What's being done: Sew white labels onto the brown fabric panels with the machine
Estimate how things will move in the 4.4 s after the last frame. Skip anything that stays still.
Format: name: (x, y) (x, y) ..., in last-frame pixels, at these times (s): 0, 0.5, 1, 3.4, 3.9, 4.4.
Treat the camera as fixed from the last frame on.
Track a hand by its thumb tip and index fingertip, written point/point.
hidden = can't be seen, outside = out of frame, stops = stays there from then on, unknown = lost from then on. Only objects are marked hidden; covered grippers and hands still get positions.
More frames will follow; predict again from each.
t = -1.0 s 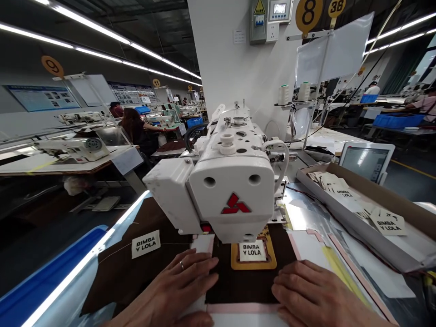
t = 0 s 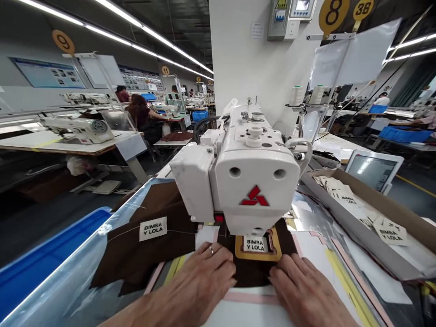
brown fabric panel with sewn label: (150, 238) (150, 238) (150, 238) hidden hidden outside
brown fabric panel with sewn label: (253, 265) outside outside (197, 296) stops
yellow-handled thread snips: hidden hidden hidden (433, 296) outside outside
left hand: (228, 277)/(230, 288) outside outside unknown

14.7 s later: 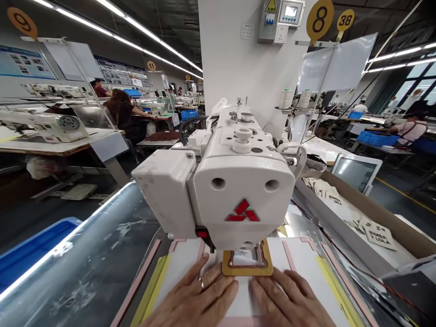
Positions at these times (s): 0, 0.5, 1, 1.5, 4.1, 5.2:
left hand: outside/(244, 288) outside/(235, 290) outside/(240, 274) outside/(248, 268) unknown
right hand: (266, 318)/(254, 290) (263, 326)/(249, 292) (263, 314)/(251, 280) (261, 307)/(250, 274) outside unknown

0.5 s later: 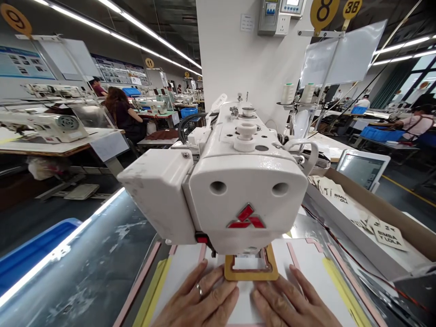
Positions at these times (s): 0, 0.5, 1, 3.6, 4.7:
left hand: outside/(238, 295) outside/(243, 279) outside/(252, 273) unknown
right hand: outside/(253, 297) (268, 320)/(255, 284) (266, 312)/(254, 277) outside unknown

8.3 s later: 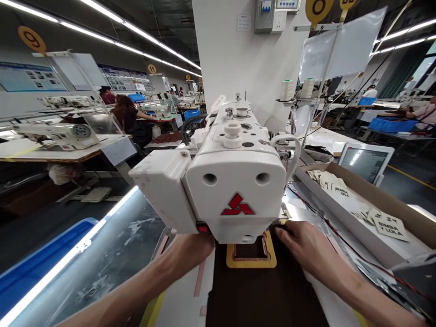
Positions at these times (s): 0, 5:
plain brown fabric panel: (259, 291) (274, 236)
right hand: (282, 233)/(290, 247) (387, 217)/(387, 210)

